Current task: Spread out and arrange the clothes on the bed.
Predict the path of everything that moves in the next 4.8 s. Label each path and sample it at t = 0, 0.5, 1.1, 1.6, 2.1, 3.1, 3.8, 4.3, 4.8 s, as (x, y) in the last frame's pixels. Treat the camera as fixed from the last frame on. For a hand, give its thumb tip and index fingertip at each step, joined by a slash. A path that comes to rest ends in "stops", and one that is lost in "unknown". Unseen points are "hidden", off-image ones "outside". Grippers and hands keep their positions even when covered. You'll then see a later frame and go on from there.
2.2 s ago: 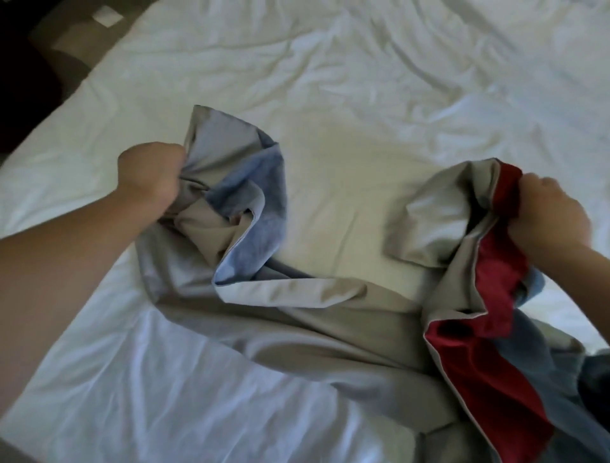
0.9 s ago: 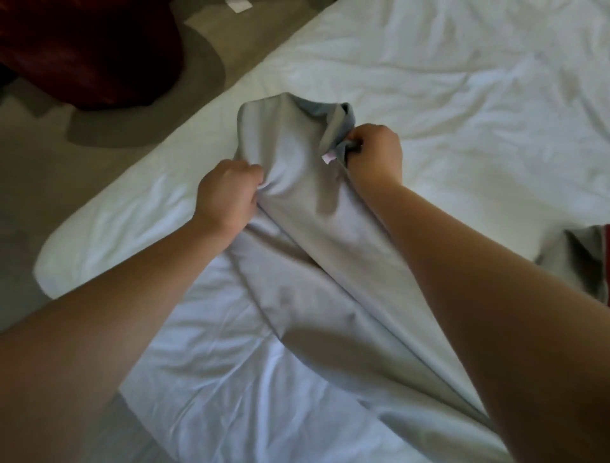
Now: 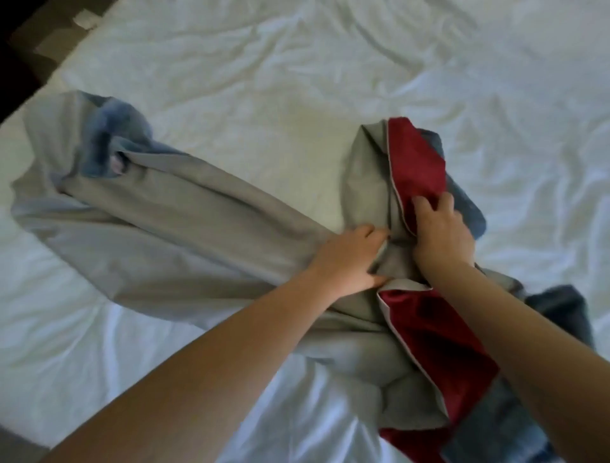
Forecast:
blue and red cloth with grey backing: (286, 250) (408, 303) (501, 341) (492, 347) outside outside outside outside outside
left hand: (386, 280)/(384, 232) (539, 284)/(545, 274) outside (609, 396)/outside outside outside (574, 273)/(575, 270) outside outside
right hand: (428, 232)/(422, 203) (594, 267)/(574, 244) outside outside outside outside outside outside outside

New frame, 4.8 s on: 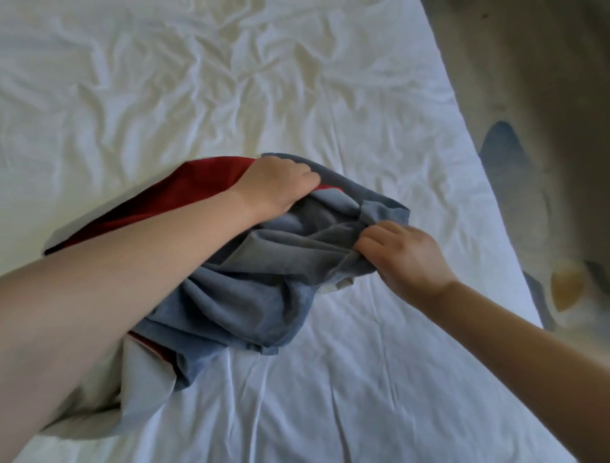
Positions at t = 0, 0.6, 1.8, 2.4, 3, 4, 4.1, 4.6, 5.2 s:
blue and red cloth with grey backing: (224, 296) (209, 298) (256, 320) (232, 266) (345, 330) (432, 330) (443, 335) (415, 299) (401, 292)
left hand: (297, 185)/(302, 184) (221, 204)/(228, 201) (331, 224)/(327, 231) (331, 240)/(334, 236) (410, 236)/(435, 222) (526, 252)/(536, 254) (526, 269)/(536, 271) (476, 241)/(500, 224) (507, 181)/(507, 175)
right hand: (378, 245)/(371, 256) (358, 362)/(357, 358) (420, 330)/(413, 325) (416, 254)/(408, 257) (526, 346)/(541, 322) (598, 333)/(583, 315) outside/(597, 323) (530, 326)/(532, 323) (571, 298)/(560, 284)

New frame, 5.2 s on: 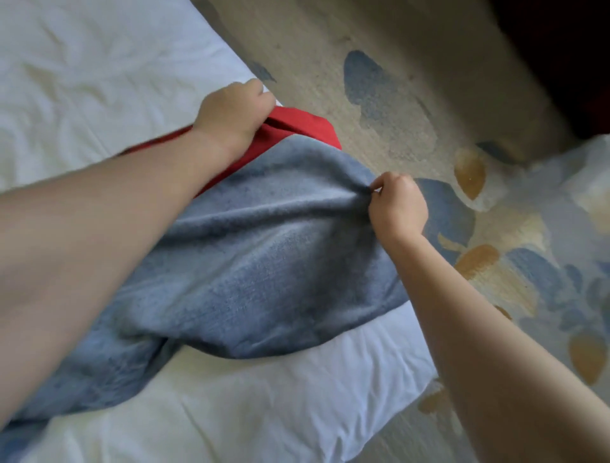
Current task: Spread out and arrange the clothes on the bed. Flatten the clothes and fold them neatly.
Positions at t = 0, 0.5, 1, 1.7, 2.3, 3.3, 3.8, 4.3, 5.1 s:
blue and red cloth with grey backing: (219, 263) (154, 282) (138, 299) (190, 324) (104, 372) (71, 409) outside outside (65, 366)
left hand: (253, 106)/(259, 101) (322, 327)/(307, 310) (274, 386)/(283, 374) (289, 418)/(299, 413) (124, 440)/(118, 441) outside outside outside (43, 261)/(48, 247)
right hand: (383, 190)/(375, 181) (375, 295)/(361, 273) (384, 335)/(378, 332) (455, 365)/(446, 358) outside outside outside outside (177, 234)/(170, 225)

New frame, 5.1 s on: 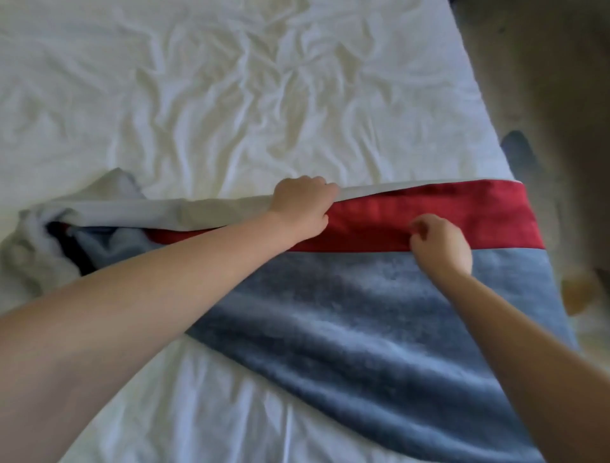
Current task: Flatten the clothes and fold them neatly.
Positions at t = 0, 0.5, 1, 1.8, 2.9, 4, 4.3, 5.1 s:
blue and red cloth with grey backing: (295, 291) (381, 290) (393, 288) (400, 273) (249, 287) (17, 315) outside (5, 254)
left hand: (324, 206)/(326, 196) (403, 180)/(399, 177) (422, 161)/(418, 164) (432, 142)/(423, 143) (223, 191)/(211, 182) (15, 406)/outside outside outside
right hand: (420, 235)/(409, 223) (503, 195)/(501, 173) (503, 172)/(489, 166) (521, 158)/(511, 152) (251, 207)/(250, 179) (57, 303)/(34, 310) (35, 294)/(23, 298) (15, 180)/(22, 173)

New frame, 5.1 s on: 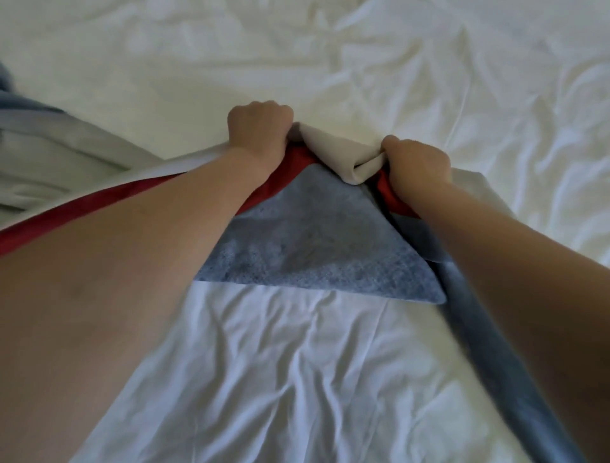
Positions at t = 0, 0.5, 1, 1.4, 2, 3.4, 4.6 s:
blue and red cloth with grey backing: (329, 224) (320, 231) (322, 256) (320, 277) (345, 285) (286, 343) (234, 359)
left hand: (274, 126)/(276, 126) (316, 316)/(310, 292) (295, 286)/(289, 286) (248, 303)/(246, 280) (290, 331)/(298, 334) (260, 415)/(253, 423) (214, 437)/(217, 447)
right hand: (389, 163)/(394, 157) (362, 300)/(358, 277) (355, 296)/(356, 288) (350, 300)/(341, 287) (405, 336)/(397, 326) (307, 446)/(319, 422) (266, 434)/(276, 424)

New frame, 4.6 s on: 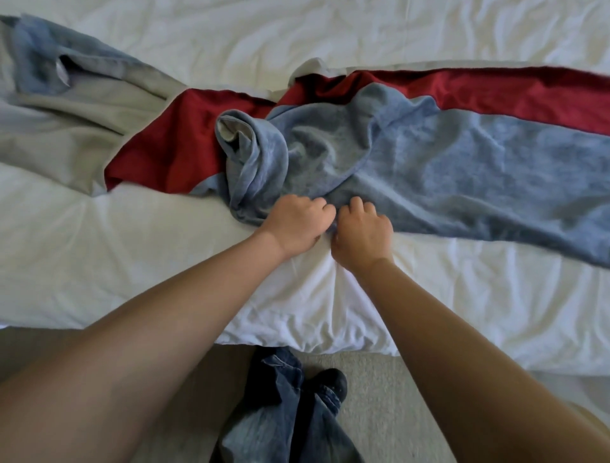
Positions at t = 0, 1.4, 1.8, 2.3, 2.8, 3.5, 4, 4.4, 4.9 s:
blue and red cloth with grey backing: (305, 153) (380, 186) (423, 187) (400, 186) (394, 164) (310, 165) (297, 135) (309, 137) (309, 129)
left hand: (303, 230)/(309, 229) (331, 297)/(346, 297) (389, 294)/(404, 296) (387, 296)/(402, 301) (379, 193)/(368, 181) (262, 98)/(265, 88) (161, 37)/(168, 39) (240, 32)/(244, 36) (247, 28)/(232, 17)
right hand: (339, 230)/(344, 223) (422, 337)/(416, 333) (505, 292)/(508, 279) (501, 305)/(501, 290) (451, 212)/(451, 205) (324, 80)/(311, 55) (319, 45)/(299, 30) (333, 48)/(323, 49) (292, 51)/(293, 35)

